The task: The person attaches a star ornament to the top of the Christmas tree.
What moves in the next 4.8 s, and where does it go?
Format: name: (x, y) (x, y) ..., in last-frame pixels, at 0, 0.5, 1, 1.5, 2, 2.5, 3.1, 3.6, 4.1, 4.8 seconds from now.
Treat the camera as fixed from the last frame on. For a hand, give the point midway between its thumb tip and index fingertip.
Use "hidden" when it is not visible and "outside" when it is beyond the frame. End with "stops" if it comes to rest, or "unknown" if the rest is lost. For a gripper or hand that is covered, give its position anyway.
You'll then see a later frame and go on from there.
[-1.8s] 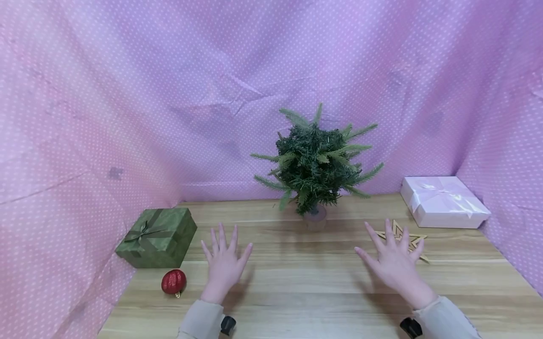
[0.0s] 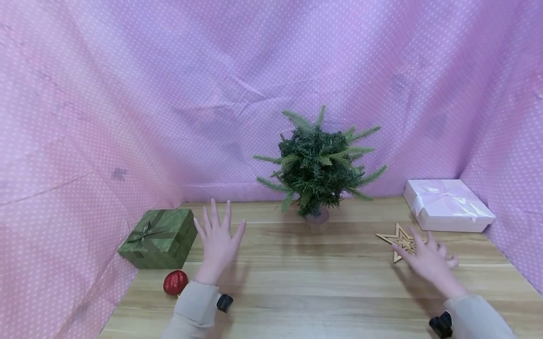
gold star tree topper: (402, 243) (402, 243) (403, 244) (404, 244) (406, 242) (409, 241) (411, 243) (408, 243) (405, 233) (403, 220)
left hand: (233, 212) (229, 202) (228, 187) (235, 173) (247, 154) (266, 134) (295, 116) (311, 113) (308, 124) (316, 133)
right hand: (405, 235) (409, 236) (410, 240) (413, 243) (412, 241) (413, 241) (415, 244) (414, 243) (412, 235) (406, 221)

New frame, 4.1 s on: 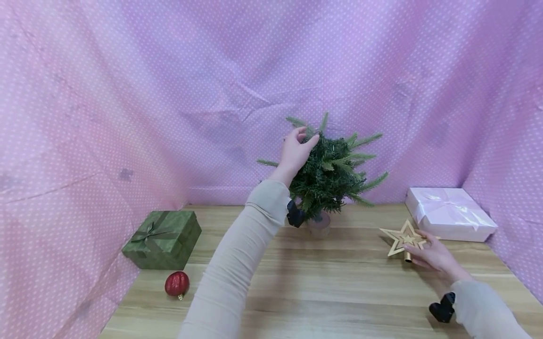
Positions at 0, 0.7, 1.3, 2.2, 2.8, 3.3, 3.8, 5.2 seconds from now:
gold star tree topper: (406, 239) (405, 226) (415, 195) (420, 141) (410, 118) (395, 102) (370, 93) (331, 100)
left hand: (312, 129) (318, 139) (319, 147) stops
right hand: (413, 242) (408, 227) (421, 197) (428, 139) (415, 115) (400, 99) (375, 90) (337, 98)

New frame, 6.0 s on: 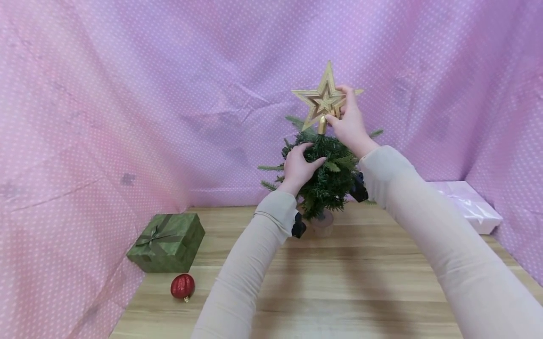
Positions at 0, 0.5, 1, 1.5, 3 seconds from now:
gold star tree topper: (326, 103) (323, 108) (323, 110) (323, 111) (320, 116)
right hand: (331, 98) (329, 104) (328, 106) (328, 108) (326, 113)

